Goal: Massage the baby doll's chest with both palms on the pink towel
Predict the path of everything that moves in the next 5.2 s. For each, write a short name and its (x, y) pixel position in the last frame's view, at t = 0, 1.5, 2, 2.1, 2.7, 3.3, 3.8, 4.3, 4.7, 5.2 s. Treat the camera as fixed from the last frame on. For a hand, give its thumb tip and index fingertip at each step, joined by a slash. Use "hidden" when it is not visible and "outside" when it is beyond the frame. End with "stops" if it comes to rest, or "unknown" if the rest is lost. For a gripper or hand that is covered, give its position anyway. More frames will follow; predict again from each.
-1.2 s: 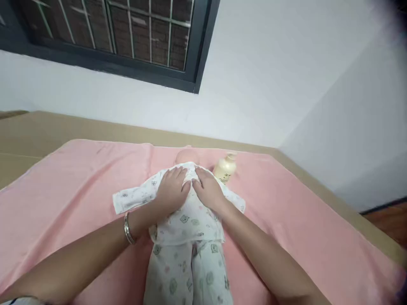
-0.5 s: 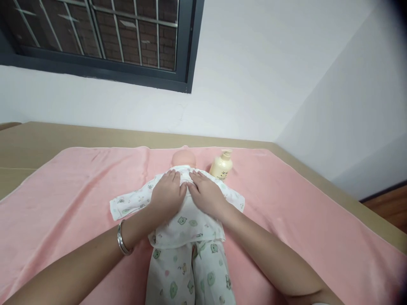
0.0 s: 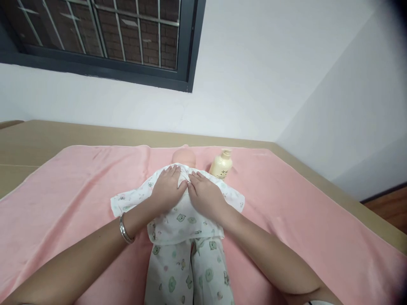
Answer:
left hand: (183, 179)/(180, 168) (185, 182)/(189, 172) (184, 185)/(188, 174) (184, 186)/(189, 175) (184, 187)/(188, 174) (183, 185)/(188, 175) (181, 182)/(177, 172) (182, 183)/(179, 167) (182, 183)/(183, 170) (196, 184)/(194, 166)
right hand: (190, 182)/(187, 175) (191, 178)/(187, 167) (191, 179)/(188, 169) (192, 178)/(190, 167) (192, 178)/(189, 168) (190, 179)/(188, 168) (190, 177)/(191, 167) (189, 179)/(184, 168) (188, 178)/(183, 167) (210, 160)/(203, 149)

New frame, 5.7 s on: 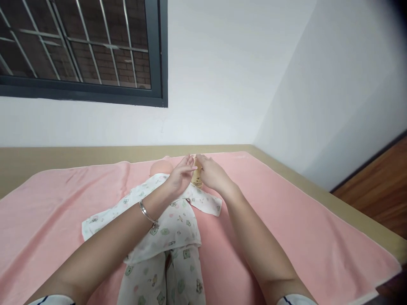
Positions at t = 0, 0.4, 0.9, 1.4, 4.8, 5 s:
left hand: (193, 166)/(191, 151) (174, 155)/(189, 152) (150, 212)/(149, 162) unknown
right hand: (201, 167)/(195, 156) (197, 164)/(191, 159) (155, 205)/(150, 173) (152, 209)/(145, 178) (141, 240)/(132, 204) (152, 194)/(144, 172)

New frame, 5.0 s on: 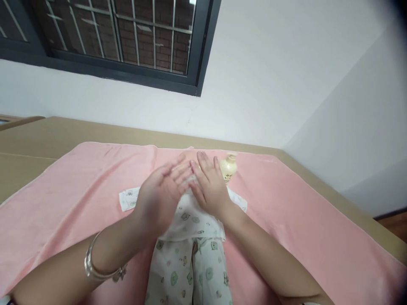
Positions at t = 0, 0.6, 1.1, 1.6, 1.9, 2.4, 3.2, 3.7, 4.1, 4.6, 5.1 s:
left hand: (176, 157)/(192, 152) (182, 174)/(187, 170) (184, 175)/(186, 173) (186, 177)/(184, 168) (190, 186)/(187, 174) (186, 178)/(184, 168) (187, 181)/(185, 170) (187, 180)/(186, 170) (185, 179)/(187, 173) (185, 179)/(186, 170) (187, 183)/(189, 175)
right hand: (189, 184)/(185, 161) (190, 182)/(188, 171) (192, 183)/(193, 172) (191, 184)/(194, 172) (196, 176)/(195, 168) (196, 179)/(193, 170) (194, 181)/(190, 173) (195, 181)/(189, 175) (194, 188)/(189, 175) (197, 178)/(190, 170) (200, 175)/(195, 179)

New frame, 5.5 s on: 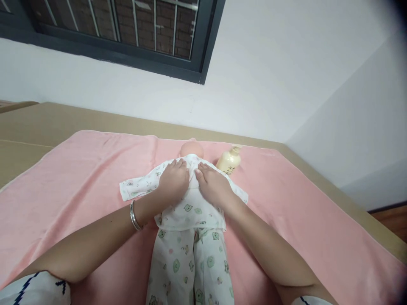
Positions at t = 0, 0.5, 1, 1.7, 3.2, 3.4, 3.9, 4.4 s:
left hand: (186, 171)/(186, 163) (187, 168)/(185, 160) (185, 166)/(186, 159) (185, 166)/(189, 161) (216, 136)/(228, 142) (210, 145)/(222, 151) (189, 160)/(199, 164) (206, 190)/(242, 209)
right hand: (196, 169)/(195, 166) (192, 175)/(192, 166) (194, 177)/(192, 166) (196, 169)/(195, 155) (231, 156)/(232, 143) (229, 158)/(232, 143) (205, 170)/(206, 154) (177, 246)/(212, 192)

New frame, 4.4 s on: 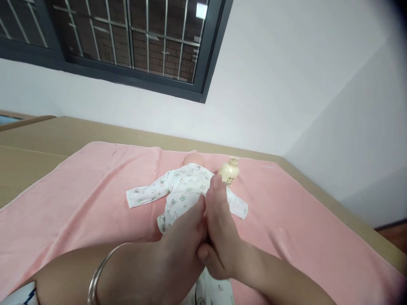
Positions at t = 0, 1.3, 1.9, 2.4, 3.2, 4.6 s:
left hand: (207, 194)/(238, 212) (195, 175)/(212, 176) (183, 160)/(191, 158) (191, 175)/(192, 169) (192, 184)/(194, 175) (189, 179)/(190, 169)
right hand: (182, 245)/(212, 194) (159, 266)/(175, 199) (195, 188)/(190, 168) (196, 184)/(196, 175) (197, 178)/(197, 169) (198, 184)/(194, 176)

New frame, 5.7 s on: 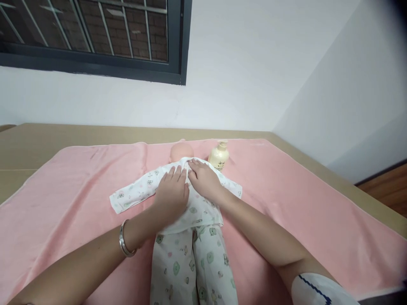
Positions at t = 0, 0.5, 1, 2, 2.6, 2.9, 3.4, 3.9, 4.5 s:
left hand: (185, 183)/(186, 169) (183, 182)/(185, 169) (178, 172)/(179, 162) (182, 179)/(183, 167) (184, 182)/(186, 169) (178, 170)/(181, 164) (182, 179)/(186, 172) (184, 182)/(183, 169) (183, 180)/(184, 169)
right hand: (191, 169)/(187, 161) (190, 170)/(185, 163) (186, 173)/(186, 162) (189, 167)/(188, 160) (189, 169)/(187, 161) (185, 181)/(182, 170) (186, 173)/(185, 161) (188, 169)/(186, 162) (189, 170)/(187, 163)

